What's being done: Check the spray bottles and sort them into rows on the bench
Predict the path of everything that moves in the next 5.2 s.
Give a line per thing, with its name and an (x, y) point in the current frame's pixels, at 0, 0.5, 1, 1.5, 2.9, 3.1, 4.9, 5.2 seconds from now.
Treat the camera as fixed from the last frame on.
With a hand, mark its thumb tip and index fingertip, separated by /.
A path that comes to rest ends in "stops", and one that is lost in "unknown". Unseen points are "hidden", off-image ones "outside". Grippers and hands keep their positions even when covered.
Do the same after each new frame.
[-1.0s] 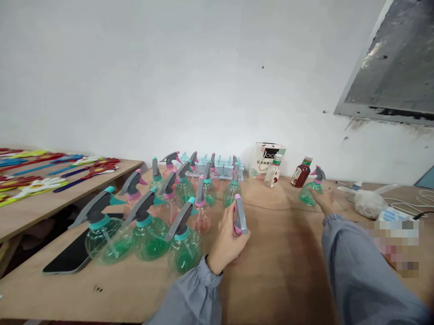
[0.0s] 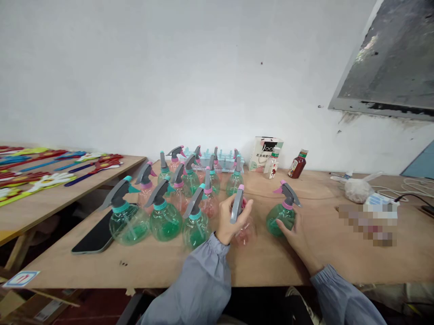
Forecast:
green spray bottle with pink collar: (282, 215) (282, 215) (282, 215) (278, 220) (265, 222) (265, 222) hidden (304, 182)
left hand: (252, 201)/(245, 208) (252, 203)/(246, 206) (250, 205)/(247, 204) (250, 200)/(242, 193) (246, 235)/(233, 207) (246, 235)/(232, 207) (246, 239)/(231, 210) (249, 240)/(234, 210)
right hand: (278, 220)/(288, 207) (277, 220)/(288, 207) (277, 220)/(287, 207) (273, 225)/(283, 208) (260, 198)/(260, 194) (261, 197)/(260, 196) unknown

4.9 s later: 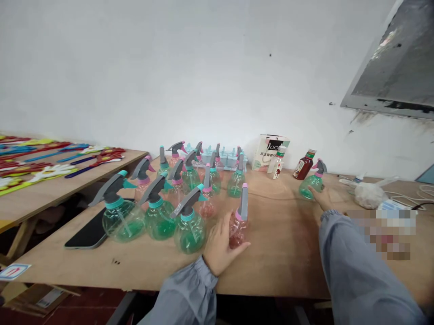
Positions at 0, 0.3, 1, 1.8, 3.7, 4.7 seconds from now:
pink spray bottle: (239, 226) (241, 227) (248, 231) (258, 226) (331, 201) (331, 201)
green spray bottle with teal collar: (237, 181) (237, 181) (237, 181) (237, 181) (237, 181) (252, 216)
left hand: (246, 242)/(232, 210) (250, 244)/(234, 210) (252, 243)/(241, 210) (203, 230)/(181, 213) (205, 232)/(184, 215) (205, 233)/(185, 215)

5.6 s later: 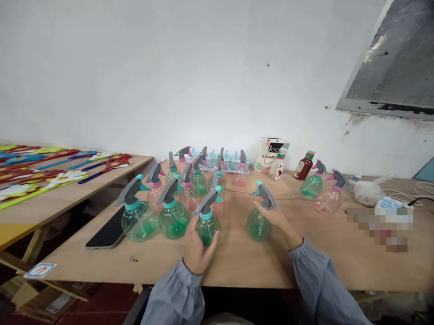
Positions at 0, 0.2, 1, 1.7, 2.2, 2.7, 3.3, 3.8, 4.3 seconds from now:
green spray bottle with teal collar: (260, 219) (258, 219) (254, 219) (258, 215) (353, 226) (345, 213) stops
pink spray bottle: (241, 173) (241, 173) (241, 173) (241, 173) (241, 173) (241, 173) (237, 172) (244, 192) (262, 232)
right hand: (253, 200)/(252, 196) (252, 200)/(252, 198) (248, 199)/(246, 196) (259, 212)/(263, 203) (350, 218)/(362, 217) (346, 210)/(371, 206) (239, 162)/(248, 158) (246, 181)/(250, 173) (262, 216)/(263, 208)

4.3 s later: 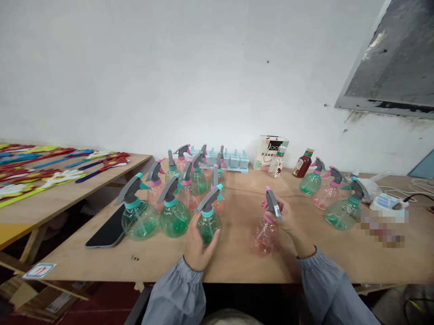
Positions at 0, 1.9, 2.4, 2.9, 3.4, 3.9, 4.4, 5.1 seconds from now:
pink spray bottle: (267, 229) (283, 231) (326, 234) (376, 236) stops
green spray bottle with teal collar: (208, 223) (209, 223) (210, 225) (223, 227) (252, 230) (259, 228) (258, 224) (257, 223)
left hand: (216, 229)/(201, 211) (217, 229)/(201, 210) (217, 229)/(201, 210) (234, 235)/(214, 214) (248, 243)/(238, 217) (217, 208)/(205, 191) (218, 210)/(206, 193) (218, 224)/(205, 206)
right hand: (263, 214)/(264, 206) (282, 220)/(286, 211) unknown

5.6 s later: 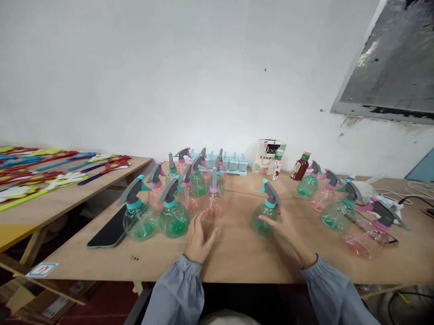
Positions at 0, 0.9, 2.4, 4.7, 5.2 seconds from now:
green spray bottle with teal collar: (266, 215) (291, 181) stops
pink spray bottle: (214, 201) (214, 201) (249, 223) (306, 197) (305, 194)
left hand: (214, 226)/(204, 211) (213, 229)/(206, 213) (217, 235)/(212, 219) (216, 235)/(213, 219) (236, 184)/(219, 167)
right hand: (261, 213)/(266, 200) (276, 180)/(289, 178) (255, 189)/(248, 198) (296, 195)/(312, 192) (297, 194)/(320, 190)

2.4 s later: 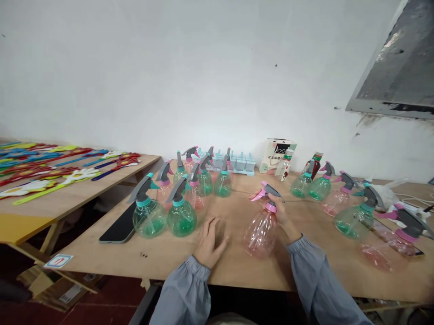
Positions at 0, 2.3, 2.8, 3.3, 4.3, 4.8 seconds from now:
pink spray bottle: (262, 227) (320, 201) (320, 197) stops
green spray bottle with teal collar: (223, 181) (223, 181) (225, 179) (239, 191) (260, 228) (263, 242)
pink spray bottle: (228, 165) (228, 165) (228, 165) (228, 165) (232, 180) (234, 185)
left hand: (224, 236)/(220, 219) (223, 235)/(221, 219) (244, 185)/(227, 166) (246, 197)/(234, 183) unknown
right hand: (266, 190)/(258, 200) (308, 198)/(325, 195) (308, 197)/(334, 193) (269, 203)/(271, 196) (265, 190)/(256, 195) (261, 199)/(248, 206)

